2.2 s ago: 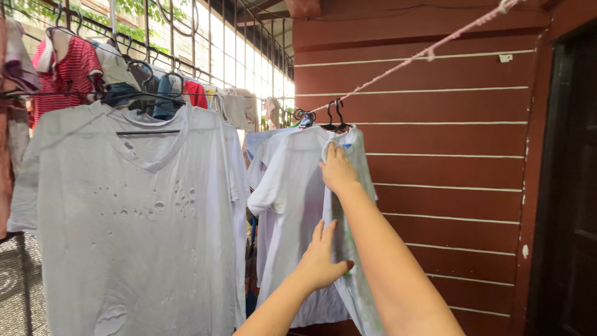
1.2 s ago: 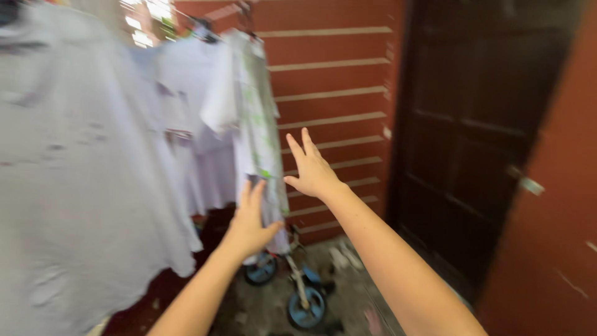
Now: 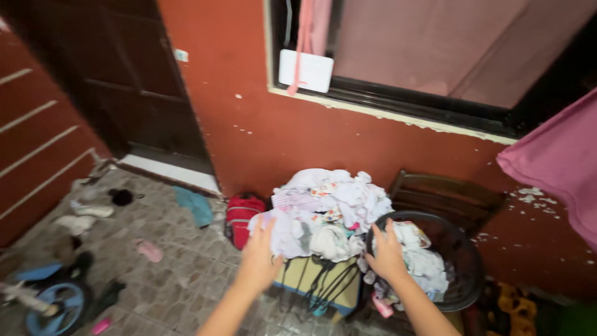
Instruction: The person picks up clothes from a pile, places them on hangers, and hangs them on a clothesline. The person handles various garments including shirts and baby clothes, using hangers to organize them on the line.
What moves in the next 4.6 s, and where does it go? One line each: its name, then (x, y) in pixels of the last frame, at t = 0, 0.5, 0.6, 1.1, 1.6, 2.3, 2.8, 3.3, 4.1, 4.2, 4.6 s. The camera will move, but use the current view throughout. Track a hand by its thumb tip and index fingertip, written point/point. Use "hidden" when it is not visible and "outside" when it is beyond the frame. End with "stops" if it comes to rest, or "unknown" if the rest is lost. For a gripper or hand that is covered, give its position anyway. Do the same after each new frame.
white long-sleeved top: (424, 273) (424, 273) (424, 273) (424, 273) (424, 273) (424, 273) (424, 273) (424, 273) (422, 242) (423, 229) (433, 235)
white baby garment with colorful print: (408, 237) (408, 237) (408, 237) (408, 237) (415, 257) (334, 198) (322, 226) stops
left hand: (281, 258)/(271, 217) (369, 293)/(367, 262) (378, 300)/(374, 271) (391, 308)/(377, 279) (385, 302)/(377, 274) (319, 226)/(301, 209) (331, 265)/(319, 243) (397, 294)/(390, 264) (394, 297)/(385, 270) (394, 298)/(385, 270) (384, 288)/(380, 267)
right hand: (366, 256)/(374, 222) (415, 296)/(419, 265) (414, 292)/(418, 262) (399, 274)/(395, 239) (426, 256)/(428, 243) (360, 199)/(355, 195) (388, 230)/(387, 225) (425, 287)/(430, 277) (427, 256)/(422, 256) (437, 249)/(431, 247) (446, 244)/(447, 234)

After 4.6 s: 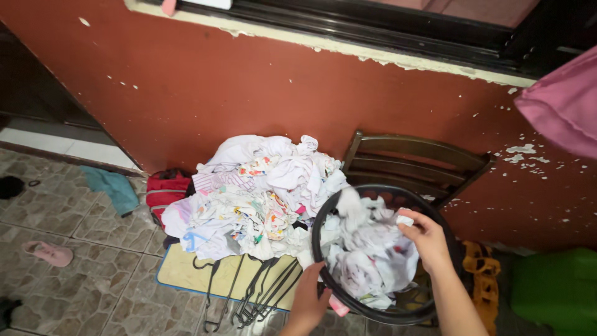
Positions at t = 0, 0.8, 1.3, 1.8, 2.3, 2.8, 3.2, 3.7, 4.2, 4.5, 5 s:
white long-sleeved top: (378, 252) outside outside outside outside outside hidden hidden hidden outside outside
black plastic hanger: hidden hidden (271, 286) (270, 284) (272, 289) (172, 304) outside outside outside outside outside
left hand: (328, 291)/(322, 265) (153, 291)/(154, 275) outside/(98, 325) outside outside outside outside outside outside outside unknown
right hand: (400, 226)/(401, 212) (293, 242)/(293, 229) (260, 302)/(260, 277) (260, 282)/(268, 270) (271, 298)/(269, 287) (193, 331)/(187, 319) outside outside outside outside outside

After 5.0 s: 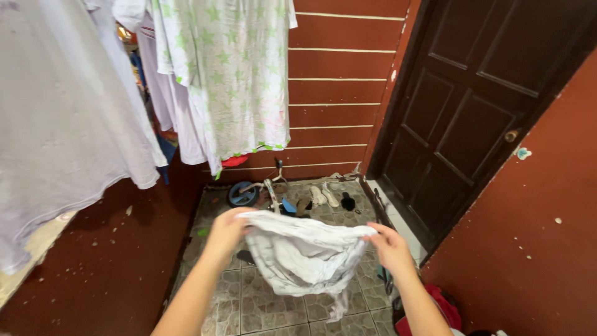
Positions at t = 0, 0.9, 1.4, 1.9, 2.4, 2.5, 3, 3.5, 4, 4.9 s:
white long-sleeved top: (303, 254) (270, 281) (284, 284) (264, 316) (265, 310) (268, 308) (270, 316) (255, 324) (245, 319) (248, 317)
black plastic hanger: (382, 233) (300, 254) (334, 266) (279, 303) (285, 315) (289, 314) (313, 281) (317, 281) (295, 287) (306, 319)
left hand: (245, 219)/(255, 212) (256, 284)/(258, 277) (248, 294)/(249, 272) (259, 296)/(262, 273) (254, 305)/(251, 295) (251, 303)/(257, 296) (254, 320)/(243, 294) (229, 297)/(246, 292) (212, 297)/(236, 290) (242, 300)/(241, 278)
right hand: (371, 236)/(367, 224) (290, 246)/(285, 249) (319, 263)/(316, 260) (261, 302)/(262, 296) (275, 288)/(269, 297) (279, 287)/(275, 292) (304, 276)/(301, 282) (293, 295)/(291, 281) (276, 293)/(272, 290) (283, 305)/(281, 289)

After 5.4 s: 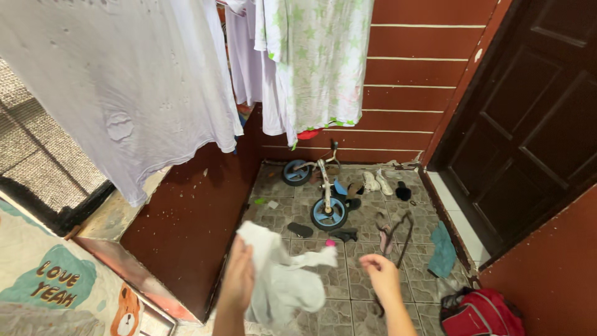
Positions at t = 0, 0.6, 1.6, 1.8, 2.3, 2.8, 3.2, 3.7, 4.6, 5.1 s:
white long-sleeved top: (280, 278) (306, 275) (309, 290) (312, 275) (292, 294) (297, 269) (299, 285) (282, 276) (300, 279) (293, 261)
black plastic hanger: (392, 252) (332, 280) (350, 275) (365, 251) (332, 276) (371, 249) (378, 253) (350, 284) (310, 265) (327, 264)
left hand: (249, 250)/(247, 232) (292, 268)/(284, 249) (279, 270)/(275, 272) (280, 274)/(277, 284) (263, 270)/(261, 258) (248, 253)/(255, 231) (252, 251)/(260, 248) (258, 242)/(273, 216) (287, 244)/(301, 228) (297, 233)/(300, 227)
right hand: (366, 265)/(361, 260) (321, 247)/(321, 244) (338, 247)/(336, 246) (359, 236)/(356, 235) (314, 296)/(312, 289) (344, 265)/(349, 265) (359, 268)/(359, 263) (344, 289)/(342, 253) (316, 276)/(314, 255) (346, 261)/(332, 256)

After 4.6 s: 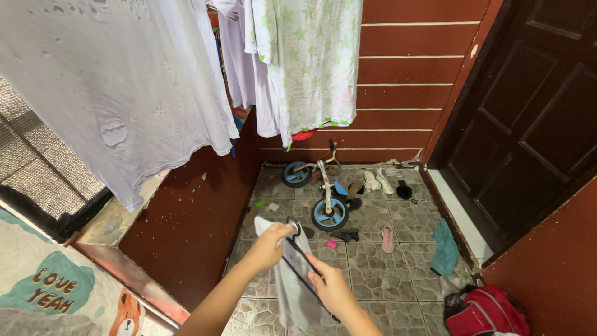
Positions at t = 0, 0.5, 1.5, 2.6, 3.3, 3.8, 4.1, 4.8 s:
white long-sleeved top: (294, 280) (285, 262) (274, 258) (283, 226) (259, 223) (291, 170) (341, 109) outside
black plastic hanger: (303, 266) (319, 264) (292, 227) (295, 183) (262, 167) (308, 86) (344, 17) outside
left hand: (280, 246)/(293, 229) (288, 234)/(292, 228) (242, 225)/(250, 214) (202, 189)/(209, 184) (207, 175)/(206, 172) (222, 183)/(222, 183) (200, 152)/(206, 154) (323, 84)/(315, 55)
right hand: (309, 276)/(307, 256) (338, 261)/(324, 256) (351, 226)/(333, 222) (348, 188)/(347, 184) (324, 184)/(327, 167) (377, 106)/(377, 107) (422, 24)/(423, 24) outside

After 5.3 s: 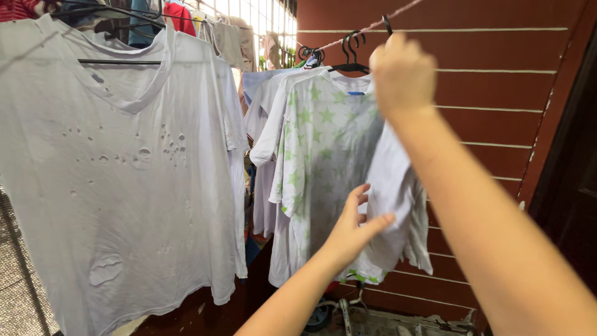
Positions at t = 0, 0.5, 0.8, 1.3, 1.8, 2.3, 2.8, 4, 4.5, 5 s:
white long-sleeved top: (396, 191) (341, 163) (341, 155) (347, 163) (353, 170) (359, 151) (349, 156) (350, 149) (352, 153) (349, 166)
black plastic hanger: (388, 51) (368, 73) stops
left hand: (386, 217)/(363, 187) (325, 204)/(300, 185) (297, 213)/(289, 204) (284, 216)/(278, 218) (267, 222)/(262, 217) (276, 238)/(286, 242) (281, 245)/(282, 253) (293, 170)/(298, 175) (292, 193)/(288, 201) (273, 222)/(273, 230)
right hand: (388, 65)/(388, 63) (358, 134)/(367, 106) (384, 178)/(398, 173) (394, 200)/(391, 204) (437, 210)/(432, 212) (327, 233)/(319, 230) (330, 222)/(326, 227) (331, 165)/(315, 163) (337, 175)/(326, 178) (327, 217)/(317, 218)

